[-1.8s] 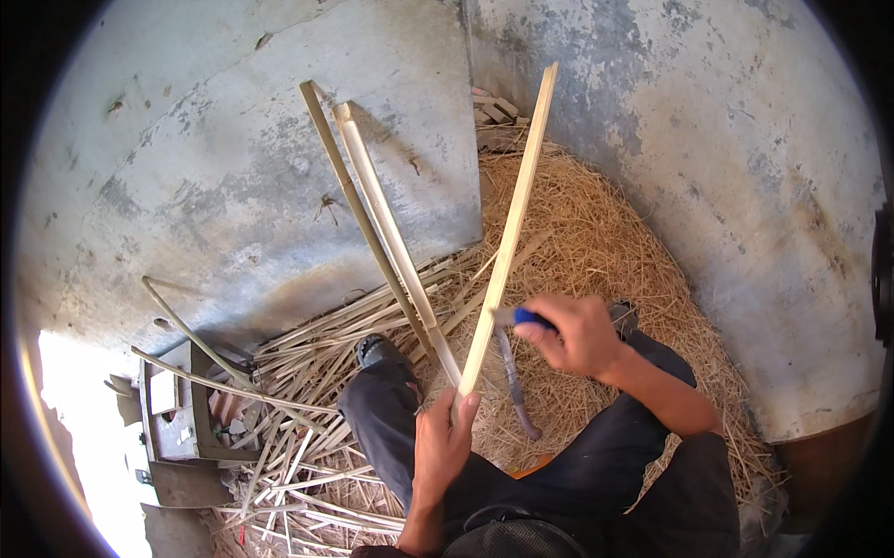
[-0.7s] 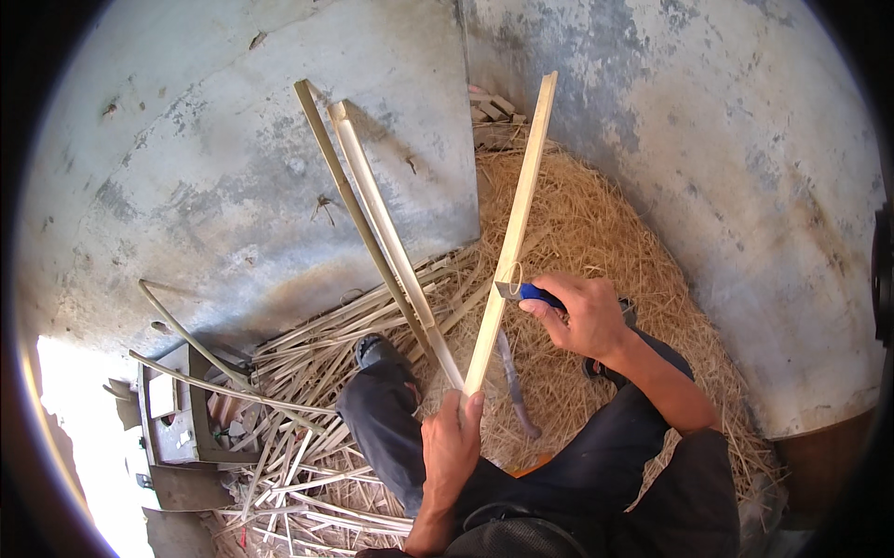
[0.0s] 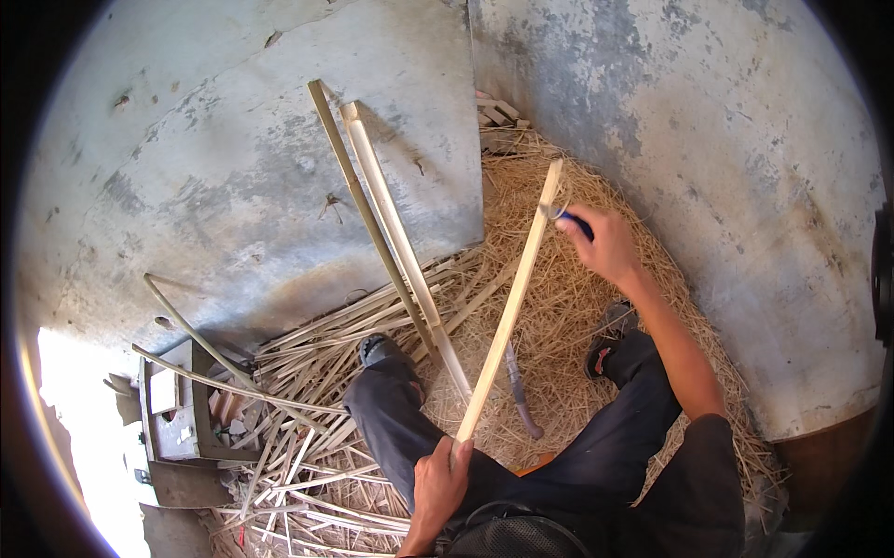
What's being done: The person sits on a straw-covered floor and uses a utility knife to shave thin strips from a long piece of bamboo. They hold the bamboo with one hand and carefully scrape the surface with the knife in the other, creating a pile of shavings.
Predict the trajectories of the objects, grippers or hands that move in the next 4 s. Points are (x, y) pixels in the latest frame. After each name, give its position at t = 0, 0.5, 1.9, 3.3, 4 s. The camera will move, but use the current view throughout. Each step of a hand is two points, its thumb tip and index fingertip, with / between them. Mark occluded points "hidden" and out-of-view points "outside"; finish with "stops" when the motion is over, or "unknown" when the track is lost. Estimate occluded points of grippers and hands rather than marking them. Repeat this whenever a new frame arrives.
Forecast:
long pale bamboo strip: (511, 310) (475, 336) (537, 272) (513, 238) (511, 238)
blue utility knife: (570, 220) (623, 251) (572, 260) (508, 352) (512, 354)
left hand: (469, 443)/(457, 454) (442, 456)/(431, 465) (480, 391)/(492, 369) (482, 375)/(484, 372) (477, 380)/(482, 383)
right hand: (560, 220)/(564, 215) (617, 260)/(628, 251) (543, 272)/(534, 283) (506, 367)/(511, 341) (509, 368)/(516, 344)

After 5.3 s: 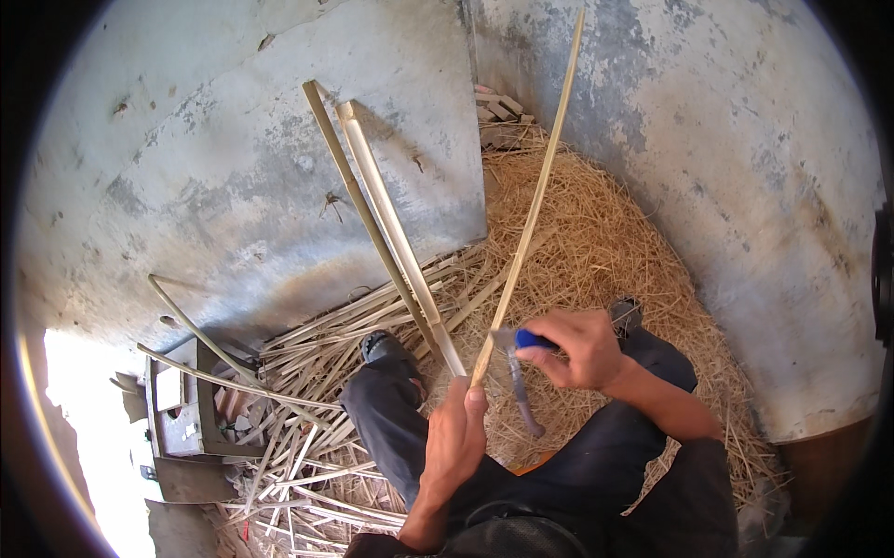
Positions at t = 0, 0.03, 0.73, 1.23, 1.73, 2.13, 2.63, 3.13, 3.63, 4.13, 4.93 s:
long pale bamboo strip: (525, 240) (525, 240) (520, 239) (517, 241) (516, 247) (529, 237) (528, 237) (565, 274) (543, 286) (553, 274) (544, 237)
blue utility knife: (528, 339) (521, 348) (506, 358) (503, 359) (560, 293) (515, 359) (513, 352) (637, 206) (590, 271) (595, 270) (522, 355)
left hand: (474, 388)/(476, 395) (476, 387)/(479, 394) (484, 374)/(488, 382) (481, 378)/(484, 383) (470, 400)/(471, 408) (479, 383)/(481, 391) (482, 382)/(482, 390) (493, 423)/(484, 429) (507, 406)/(479, 403) (510, 381)/(500, 372) (502, 364)/(495, 370)
right hand: (518, 353)/(529, 330) (516, 360)/(526, 337) (504, 375)/(510, 350) (501, 373)/(508, 349) (547, 302)/(557, 287) (509, 373)/(517, 348) (509, 366)/(519, 343) (620, 205)/(624, 206) (563, 280)/(560, 274) (568, 277)/(561, 278) (516, 371)/(525, 346)

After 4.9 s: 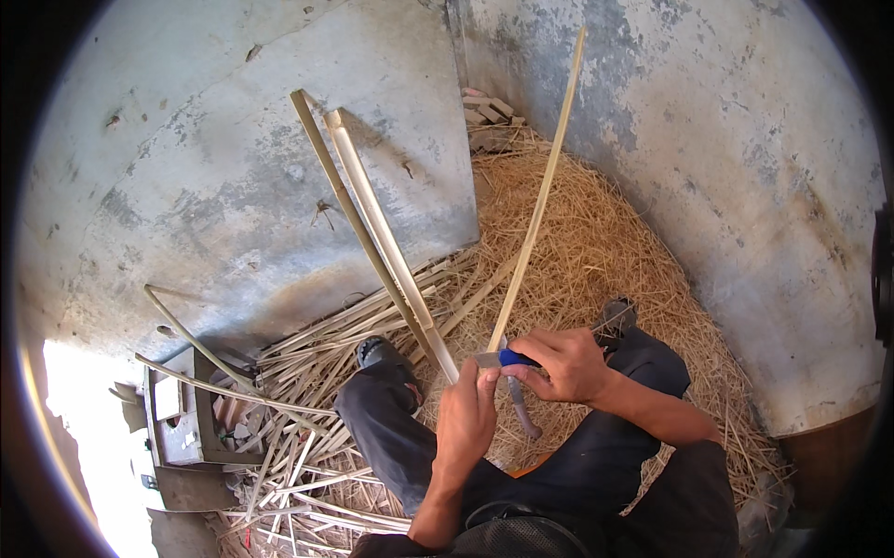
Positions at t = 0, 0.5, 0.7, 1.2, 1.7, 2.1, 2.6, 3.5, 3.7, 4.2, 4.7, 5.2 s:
long pale bamboo strip: (531, 240) (523, 241) (518, 241) (533, 257) (504, 243) (510, 239) (512, 243) (528, 311) (513, 315) (480, 332) (399, 293) (364, 314)
blue utility knife: (511, 359) (505, 358) (502, 357) (608, 227) (515, 362) (507, 367) (527, 327) (599, 199) (582, 193) (601, 186) (640, 235) (732, 363)
left hand: (492, 368)/(486, 374) (485, 371)/(478, 377) (482, 372)/(475, 377) (482, 408)/(474, 407) (465, 394)/(463, 396) (475, 386)/(467, 381) (478, 387)/(470, 389) (466, 453)/(457, 457) (454, 458)/(446, 463) (428, 463)/(435, 476) (385, 427)/(404, 444) (366, 431)/(385, 449)
right hand: (506, 374)/(515, 350) (501, 372)/(508, 349) (498, 372)/(506, 349) (578, 239)/(590, 239) (506, 375)/(517, 351) (500, 383)/(510, 359) (512, 347)/(528, 326) (583, 197)/(586, 197) (569, 192)/(574, 190) (588, 188)/(599, 183) (627, 244)/(637, 232) (764, 321)/(750, 325)

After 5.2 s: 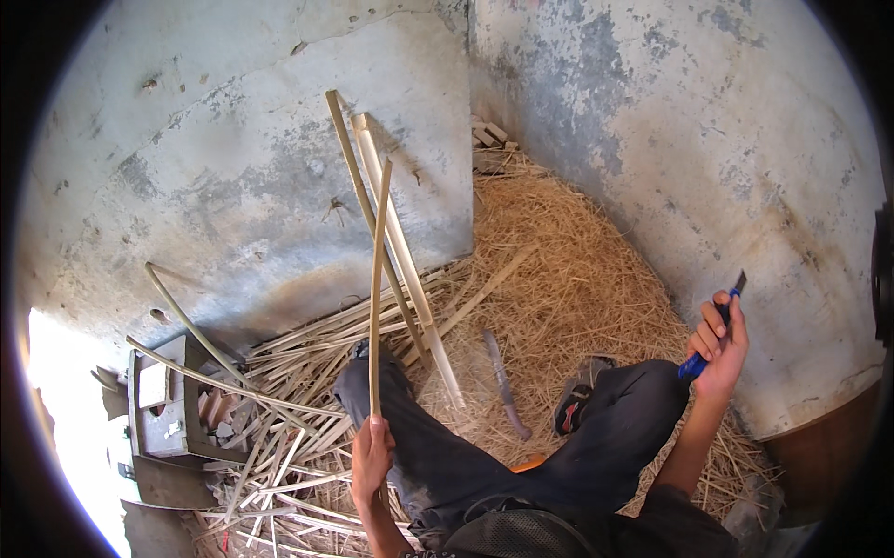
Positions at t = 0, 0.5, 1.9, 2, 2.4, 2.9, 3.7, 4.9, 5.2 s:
long pale bamboo strip: (376, 300) (409, 287) (506, 267) (519, 272) (534, 279) (536, 284) (537, 275) (519, 317) (509, 293)
blue utility knife: (711, 335) (663, 418) (566, 367) (561, 362) (555, 350) (544, 367) (529, 367) (596, 291) (525, 371)
left hand: (372, 414)/(388, 435) (397, 407)/(412, 424) (470, 363)/(497, 388) (477, 364)/(503, 391) (500, 372)/(509, 389) (519, 382)/(495, 379) (527, 377)/(492, 383) (497, 413)/(474, 425) (491, 391)/(467, 406)
right hand: (736, 298)/(724, 300) (673, 433)/(694, 421) (566, 341)/(544, 342) (550, 350)/(533, 345) (519, 349)/(515, 345) (528, 379)/(531, 348) (521, 380)/(523, 354) (585, 289)/(585, 284) (519, 378)/(523, 358)

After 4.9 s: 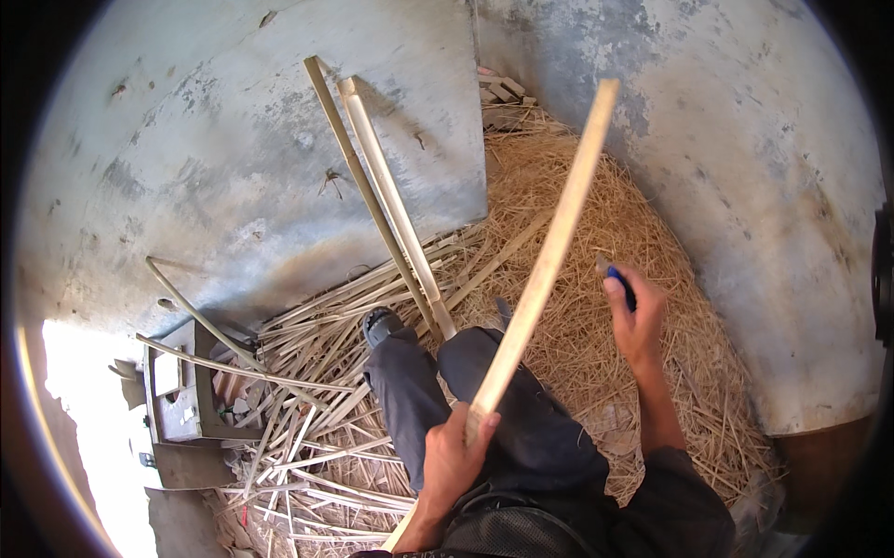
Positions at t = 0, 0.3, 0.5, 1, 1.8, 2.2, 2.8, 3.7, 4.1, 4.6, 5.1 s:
long pale bamboo strip: (528, 307) (516, 280) (534, 277) (528, 287) (528, 305) (533, 326) (548, 301) (534, 339) (525, 343) (520, 340) (516, 338)
blue utility knife: (617, 282) (530, 372) (519, 379) (520, 371) (540, 350) (584, 307) (579, 313) (605, 271) (614, 233) (608, 225) (602, 228)
left hand: (497, 415)/(474, 424) (491, 392)/(465, 405) (505, 389)/(473, 401) (496, 388)/(473, 402) (489, 403)/(467, 414) (492, 422)/(465, 428) (521, 392)/(497, 365) (489, 438)/(472, 419) (479, 449)/(463, 430) (474, 449)/(460, 433) (471, 449)/(458, 436)
right hand: (605, 281)/(605, 271) (522, 380)/(529, 358) (511, 391)/(517, 367) (512, 382)/(519, 360) (528, 359)/(539, 340) (561, 320)/(571, 304) (565, 319)/(577, 303) (590, 275)/(597, 268) (602, 232)/(607, 227) (597, 224)/(602, 219) (590, 225)/(596, 221)

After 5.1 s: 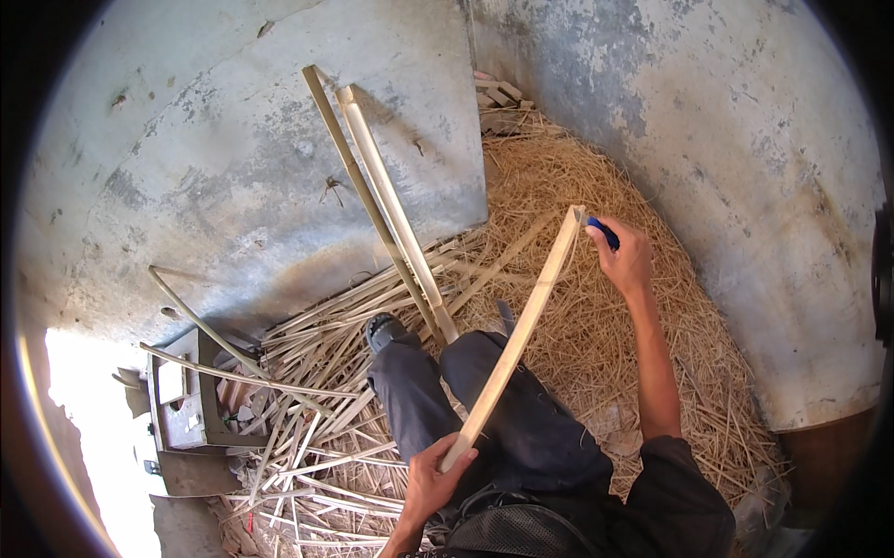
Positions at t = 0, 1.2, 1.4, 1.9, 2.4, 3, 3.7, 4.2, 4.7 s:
long pale bamboo strip: (518, 340) (479, 289) (533, 278) (554, 288) (541, 263) (539, 256) (548, 273) (552, 286) (574, 278)
blue utility knife: (601, 229) (620, 266) (596, 296) (597, 296) (570, 344) (519, 388) (568, 330) (560, 347) (573, 338)
left hand: (475, 451)/(463, 439) (466, 398)/(448, 375) (496, 387)/(475, 359) (503, 392)/(476, 356) (503, 387)/(486, 362) (537, 392)/(486, 364) (534, 399)/(489, 385) (522, 391)/(496, 380) (518, 394)/(505, 377)
right hand: (588, 227)/(595, 222) (609, 264)/(608, 262) (583, 288)/(566, 278) (559, 294)/(557, 286) (551, 353)/(559, 332) (511, 401)/(515, 373) (556, 339)/(564, 316) (538, 354)/(540, 330) (539, 354)/(537, 330)

